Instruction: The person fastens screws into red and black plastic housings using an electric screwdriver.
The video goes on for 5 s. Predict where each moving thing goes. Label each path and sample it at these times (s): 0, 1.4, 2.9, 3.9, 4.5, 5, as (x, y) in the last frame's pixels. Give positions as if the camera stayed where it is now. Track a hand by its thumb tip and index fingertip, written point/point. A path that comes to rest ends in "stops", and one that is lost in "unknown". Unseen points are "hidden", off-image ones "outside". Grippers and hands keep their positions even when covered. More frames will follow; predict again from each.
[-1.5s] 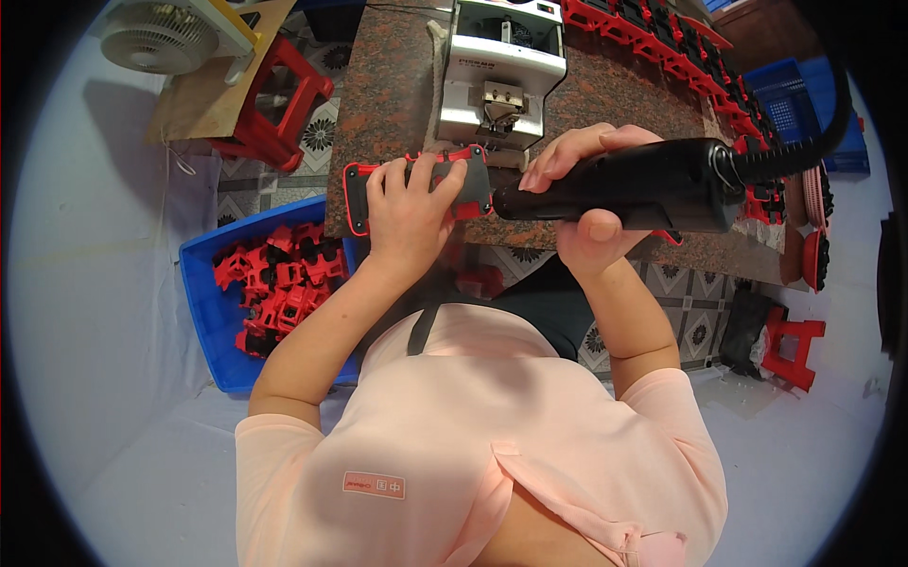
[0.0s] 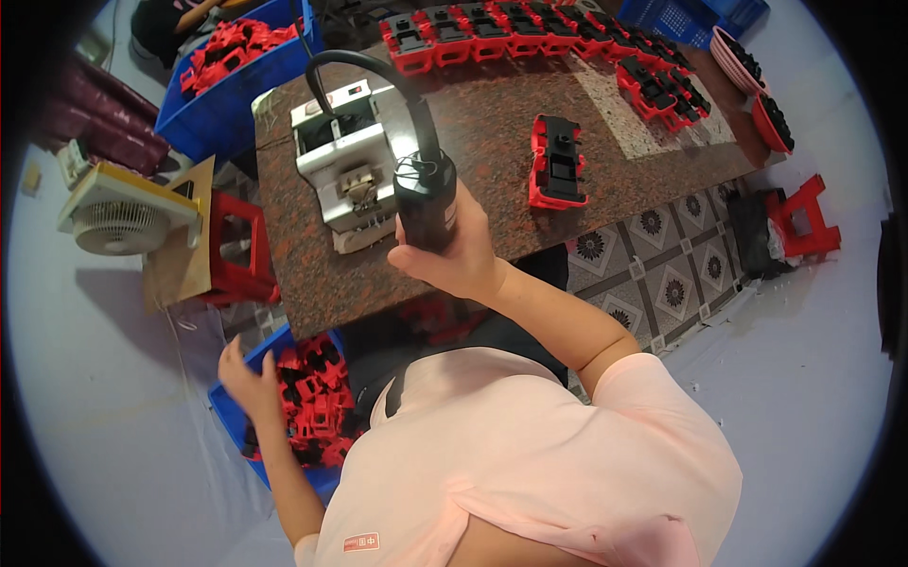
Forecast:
black electric screwdriver: (426, 198) (347, 127) (288, 187) (346, 128) (307, 221) (316, 166)
red and black plastic housing: (558, 162) (353, 261) (340, 269) (352, 267) stops
left hand: (269, 354)/(238, 334) (407, 276)/(422, 238) (425, 253)/(414, 229) (421, 272)/(426, 236) (421, 273)/(424, 239) (429, 273)/(431, 236)
right hand: (386, 261)/(401, 192) (307, 170)/(332, 115) (260, 261)/(262, 188) (317, 117)/(336, 104) (282, 294)/(279, 213) (289, 207)/(296, 159)

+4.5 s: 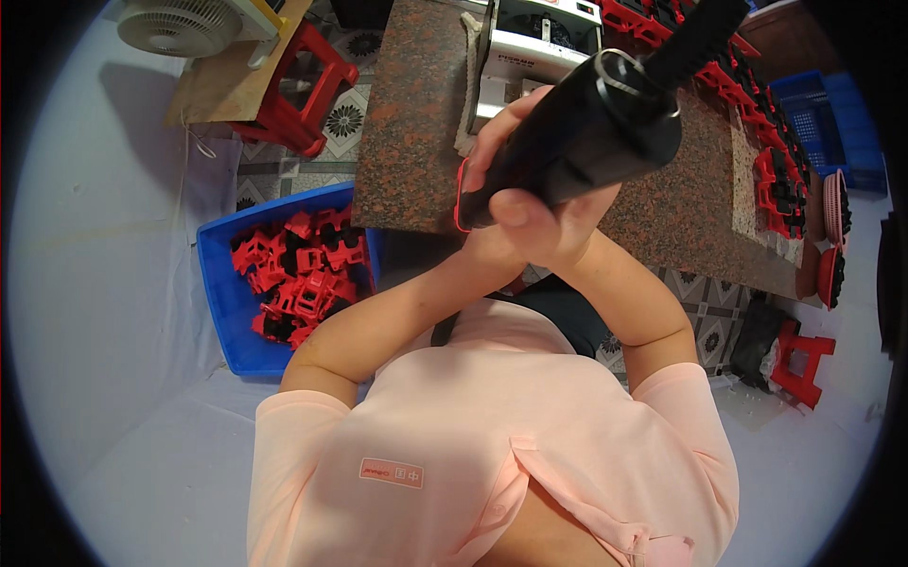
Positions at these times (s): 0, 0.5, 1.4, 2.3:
black electric screwdriver: (575, 139) (616, 82) (687, 96) (656, 65)
red and black plastic housing: (516, 201) (519, 201) (487, 192) (487, 192)
left hand: (534, 222)/(561, 193) (542, 227)/(572, 195) (501, 215)/(536, 176) (502, 215)/(535, 177)
right hand: (474, 209)/(512, 90) (557, 101)/(571, 44) (651, 82)/(662, 54) (595, 57)/(621, 27)

